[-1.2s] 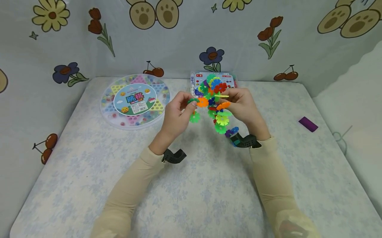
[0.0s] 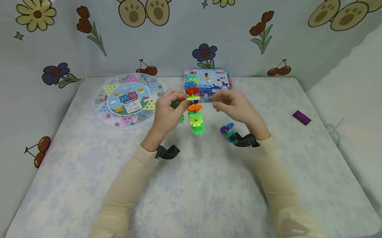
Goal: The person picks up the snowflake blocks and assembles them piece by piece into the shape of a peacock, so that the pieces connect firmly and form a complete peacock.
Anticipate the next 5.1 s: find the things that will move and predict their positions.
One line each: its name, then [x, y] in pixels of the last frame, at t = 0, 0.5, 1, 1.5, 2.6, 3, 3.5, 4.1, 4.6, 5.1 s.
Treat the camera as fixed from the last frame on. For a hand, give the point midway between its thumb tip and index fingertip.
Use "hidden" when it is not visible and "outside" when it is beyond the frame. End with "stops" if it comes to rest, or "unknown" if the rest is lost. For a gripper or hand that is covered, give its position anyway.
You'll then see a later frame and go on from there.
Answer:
large multicolored snowflake block assembly: [193, 106] [193, 106] [191, 105] [193, 107] [194, 112] [198, 117] [200, 118] [203, 118] [205, 122] [205, 127]
small blue, purple and green snowflake block cluster: [229, 132] [229, 132] [219, 119] [218, 132] [219, 121] [218, 120] [220, 121] [216, 122] [216, 123] [216, 127]
left hand: [192, 101] [190, 101] [189, 101] [191, 102] [192, 104] [197, 110] [200, 111] [203, 111] [204, 117] [205, 124]
right hand: [215, 104] [231, 123] [230, 116] [223, 126] [227, 120] [226, 118] [227, 118] [224, 119] [221, 119] [221, 124]

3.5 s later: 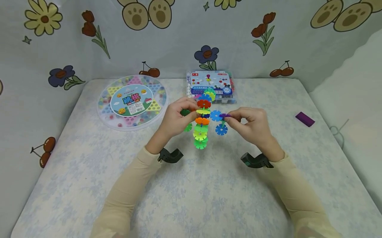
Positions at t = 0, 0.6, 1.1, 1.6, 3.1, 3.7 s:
large multicolored snowflake block assembly: [202, 119] [204, 119] [206, 123] [207, 128] stops
small blue, purple and green snowflake block cluster: [220, 122] [217, 123] [218, 124] [217, 128] [207, 118] [206, 118]
left hand: [202, 112] [204, 113] [205, 118] [206, 125] [200, 117] [196, 121]
right hand: [228, 119] [225, 120] [223, 121] [222, 125] [226, 127] [225, 121]

